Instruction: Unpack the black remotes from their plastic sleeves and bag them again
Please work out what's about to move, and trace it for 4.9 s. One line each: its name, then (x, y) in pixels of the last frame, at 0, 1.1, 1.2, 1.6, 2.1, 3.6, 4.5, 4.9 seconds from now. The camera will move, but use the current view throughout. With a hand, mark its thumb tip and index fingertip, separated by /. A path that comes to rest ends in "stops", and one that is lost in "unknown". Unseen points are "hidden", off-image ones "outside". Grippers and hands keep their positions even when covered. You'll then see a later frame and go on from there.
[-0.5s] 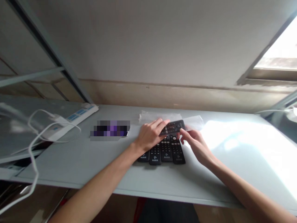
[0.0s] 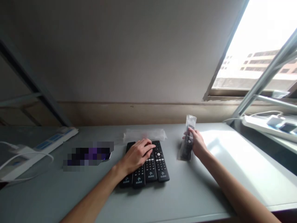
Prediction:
black remote control: (188, 144) (178, 153) stops
clear plastic sleeve: (188, 139) (174, 152) stops
clear plastic sleeve: hidden hidden hidden (151, 133) (151, 127) (142, 142) (138, 144) (138, 145)
left hand: (151, 149)/(156, 146) (150, 154)/(155, 153) (150, 154)/(156, 152) (151, 155)/(159, 153) (149, 142)/(149, 137) (145, 144)/(153, 136) (147, 145)/(149, 147) (140, 146)/(153, 139)
right hand: (188, 125)/(189, 128) (157, 145)/(154, 139) (158, 145)/(155, 140) (158, 146)/(154, 139) (169, 136)/(165, 124) (155, 151)/(156, 158) (156, 151)/(152, 150) (153, 156)/(150, 146)

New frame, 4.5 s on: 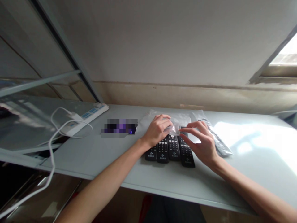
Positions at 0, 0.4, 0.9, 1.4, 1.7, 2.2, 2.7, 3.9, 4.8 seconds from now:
clear plastic sleeve: (162, 124) (162, 125) (164, 125) (171, 124) (167, 125) (170, 122) (169, 127) (161, 124) (160, 127)
left hand: (172, 127)/(173, 129) (163, 126)/(178, 122) (165, 127)/(180, 124) (164, 116)/(169, 106) (182, 143)/(184, 117) (164, 123)/(175, 118) (170, 127)/(176, 128) (167, 124)/(175, 121) (175, 135)/(177, 131)
right hand: (183, 133)/(179, 131) (178, 137)/(177, 127) (181, 137)/(179, 138) (190, 124)/(189, 131) (188, 126)/(189, 134) (187, 125)/(188, 131) (184, 131)/(188, 134) (182, 139)/(171, 131) (176, 144)/(166, 136)

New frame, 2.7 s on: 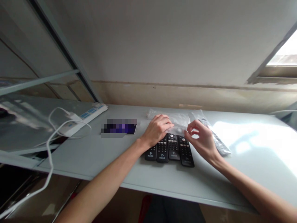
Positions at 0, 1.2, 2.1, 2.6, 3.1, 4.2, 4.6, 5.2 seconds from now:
black remote control: (185, 149) (185, 149) (185, 149) (185, 149) (187, 145) (187, 128) (190, 123) (182, 126)
clear plastic sleeve: (168, 127) (161, 124) (159, 127) (161, 127) (158, 126) (154, 122) (156, 123) (158, 125)
left hand: (169, 127)/(175, 127) (166, 124)/(174, 121) (174, 134)/(176, 131) (174, 133)/(174, 133) (174, 132)/(174, 129) (163, 122)/(164, 121) (164, 124)/(166, 122) (167, 128)/(168, 123)
right hand: (184, 130)/(188, 133) (182, 138)/(170, 131) (175, 144)/(165, 135) (178, 144)/(170, 142) (184, 154)/(187, 138) (198, 118)/(202, 125) (205, 117)/(207, 123) (193, 121)/(194, 121)

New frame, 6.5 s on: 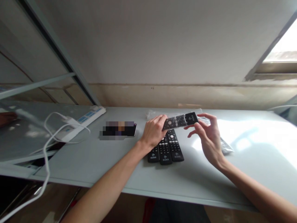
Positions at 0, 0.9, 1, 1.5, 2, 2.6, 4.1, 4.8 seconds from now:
black remote control: (178, 121) (170, 122) (179, 119) (186, 121) (200, 131) (208, 130) (212, 135) (212, 135)
clear plastic sleeve: (170, 123) (180, 119) (189, 116) (196, 117) (198, 125) (207, 127) (211, 132) (211, 132)
clear plastic sleeve: hidden hidden hidden hidden hidden hidden (160, 109) (174, 122)
left hand: (166, 125)/(167, 123) (166, 126)/(171, 119) (167, 125)/(170, 121) (177, 132)/(176, 122) (173, 135)/(169, 139) (172, 135)/(169, 139) (172, 120)/(171, 114) (160, 121)/(174, 111)
right hand: (195, 123)/(198, 116) (203, 118)/(195, 120) (214, 112)/(209, 106) (195, 120)/(190, 122) (189, 126)/(197, 115) (201, 129)/(200, 110) (183, 134)/(180, 116) unknown

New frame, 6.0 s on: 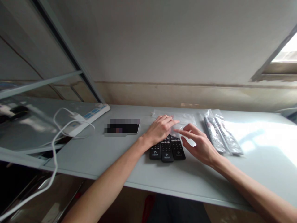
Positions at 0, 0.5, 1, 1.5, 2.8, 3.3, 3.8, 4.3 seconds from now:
black remote control: (177, 146) (177, 146) (177, 146) (176, 145) (195, 123) (192, 124) (179, 129) (191, 121)
clear plastic sleeve: (169, 128) (167, 129) (165, 129) (160, 127) (151, 123) (159, 124) (165, 127) (177, 125)
left hand: (170, 126)/(179, 123) (175, 129)/(177, 129) (176, 133)/(179, 133) (169, 123)/(170, 122) (161, 118)/(164, 116) (168, 125)/(171, 122) (178, 133)/(185, 127) (173, 130)/(176, 122)
right hand: (183, 138)/(173, 132) (177, 144)/(172, 140) (173, 149)/(168, 138) (176, 142)/(172, 134) (207, 116)/(208, 121) (206, 117)/(206, 122) (187, 130)/(186, 122) (211, 114)/(212, 115)

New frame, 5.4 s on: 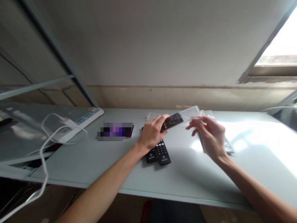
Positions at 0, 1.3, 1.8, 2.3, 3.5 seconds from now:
black remote control: (166, 124) (196, 131) (203, 129) (199, 129) (199, 129)
clear plastic sleeve: (174, 121) (194, 126) (201, 125) (196, 126) (196, 126)
clear plastic sleeve: hidden (166, 118) (166, 118) (166, 118) (166, 108)
left hand: (164, 128)/(170, 117) (170, 136)/(174, 136) (170, 136)/(174, 137) (171, 138)/(174, 139) (171, 126)/(170, 120)
right hand: (194, 120)/(192, 118) (188, 127)/(189, 112) (195, 126)/(189, 116) (176, 131)/(174, 123) (186, 126)/(183, 113)

